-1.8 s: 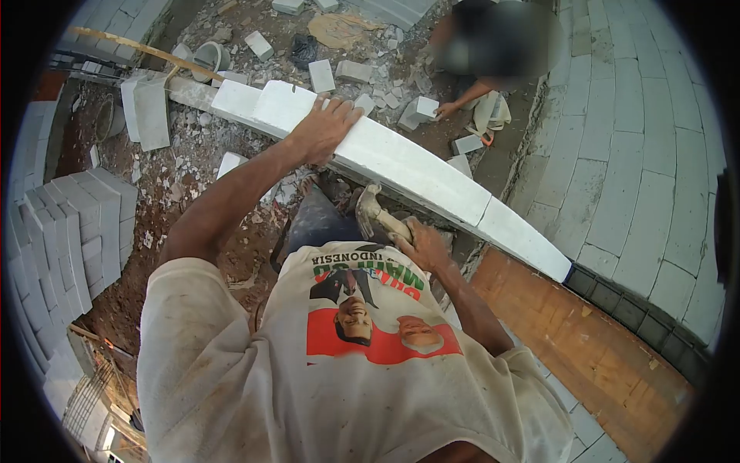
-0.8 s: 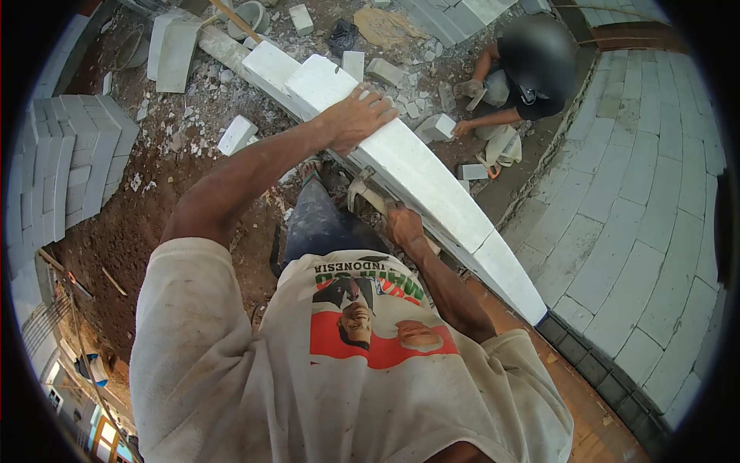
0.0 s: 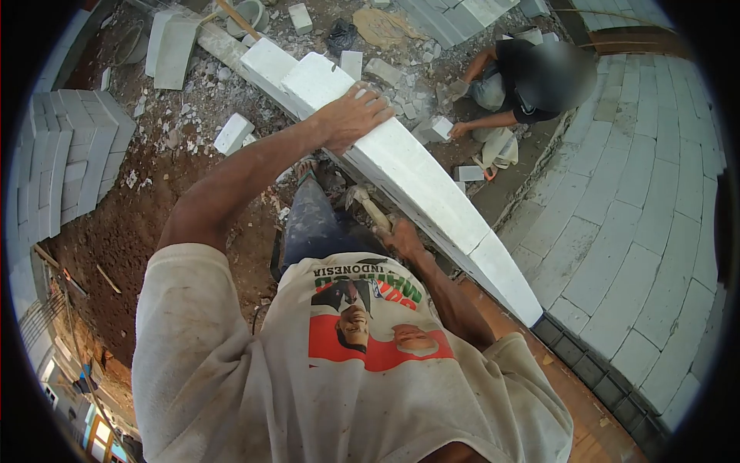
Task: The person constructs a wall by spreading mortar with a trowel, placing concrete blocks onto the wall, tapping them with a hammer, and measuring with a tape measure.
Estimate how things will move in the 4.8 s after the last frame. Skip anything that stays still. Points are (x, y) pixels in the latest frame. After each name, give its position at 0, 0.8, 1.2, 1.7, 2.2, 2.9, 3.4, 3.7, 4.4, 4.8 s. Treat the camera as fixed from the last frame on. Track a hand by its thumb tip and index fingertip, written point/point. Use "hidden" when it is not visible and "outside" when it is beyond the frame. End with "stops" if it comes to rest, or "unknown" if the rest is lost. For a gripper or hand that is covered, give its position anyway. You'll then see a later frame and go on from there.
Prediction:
claw hammer with wooden handle: (373, 212) (434, 220) (479, 260) (474, 280) (463, 273) (454, 239) (474, 146) (361, 20) (315, 7) (431, 170)
left hand: (343, 142)/(392, 109) (341, 138)/(394, 104) (370, 167)/(402, 105) (413, 182)/(446, 155) (411, 185)/(436, 153) (408, 184)/(432, 151) (408, 179)/(428, 147) (409, 166)/(419, 153) (418, 159)/(421, 152) (358, 207)/(365, 201)
right hand: (377, 231)/(386, 228) (441, 233)/(435, 249) (474, 273)/(464, 279) (479, 283)/(468, 289) (468, 279)/(457, 290) (454, 251)/(446, 267) (456, 154)/(451, 148) (345, 20)/(336, 6) (286, 21)/(301, 3) (424, 187)/(433, 174)

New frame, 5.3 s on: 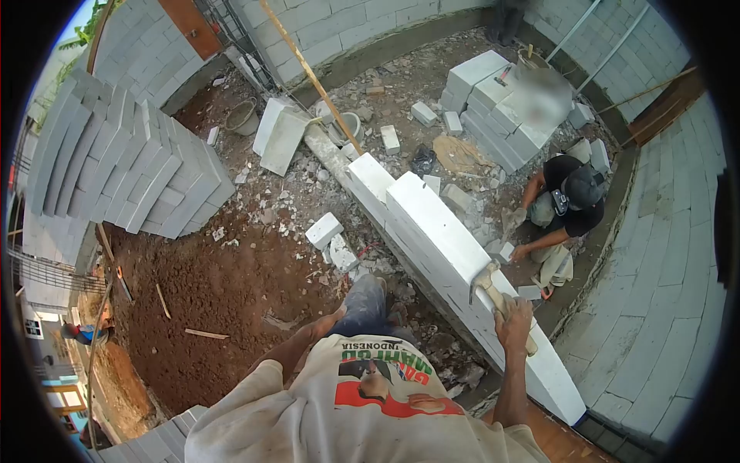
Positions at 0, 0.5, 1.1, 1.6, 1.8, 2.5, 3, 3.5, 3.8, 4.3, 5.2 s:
orange and black tape measure: hidden hidden hidden (326, 407) (326, 407) (349, 402) (354, 397) (323, 375) (284, 269) (289, 138) (323, 128)
left hand: (344, 308)/(358, 322) (324, 312)/(325, 321) (274, 284)/(275, 285) (257, 261)/(265, 259) (275, 280)/(277, 277) (262, 314)/(276, 287) (269, 323)/(278, 293) (280, 351)/(306, 332) (260, 300)/(288, 282) (284, 169)/(296, 163) (324, 146)/(330, 144)
right hand: (498, 313)/(506, 297) (411, 332)/(408, 324) (350, 356)/(354, 359) (289, 393)/(283, 391) (268, 379)/(259, 379) (340, 392)/(345, 401) (345, 393)/(348, 404) (306, 372)/(318, 375) (265, 287)/(275, 285) (303, 181)/(303, 182) (268, 275)/(267, 276)

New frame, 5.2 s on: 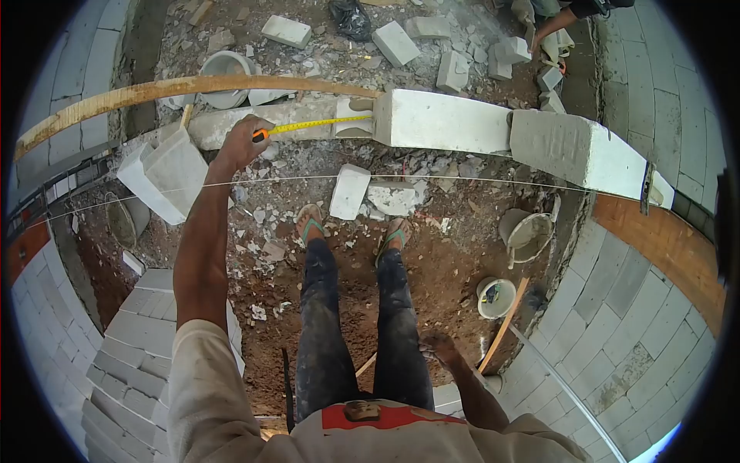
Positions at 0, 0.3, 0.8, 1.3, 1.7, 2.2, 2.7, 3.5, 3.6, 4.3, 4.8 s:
orange and black tape measure: (259, 137) (238, 152) (355, 161) (441, 292) (523, 235) (579, 202) (579, 208) (580, 209) (583, 208) (591, 210) (593, 221)
left hand: (266, 142)/(270, 128) (244, 157)/(244, 142) (324, 161)/(329, 137) (399, 247)/(397, 251) (413, 164)/(406, 171) (361, 126)/(362, 126) (371, 132)/(365, 129) (380, 140)/(373, 136) (380, 138)/(374, 135) (372, 135)/(363, 129) (371, 142)/(363, 137)
right hand: (422, 339)/(420, 340) (417, 329)/(415, 328) (402, 195)/(397, 181) (400, 305)/(413, 248) (472, 229)/(478, 193) (544, 195)/(551, 178) (550, 195)/(557, 180) (552, 197)/(562, 182) (554, 197)/(562, 182) (562, 202)/(565, 188) (558, 212)/(561, 196)

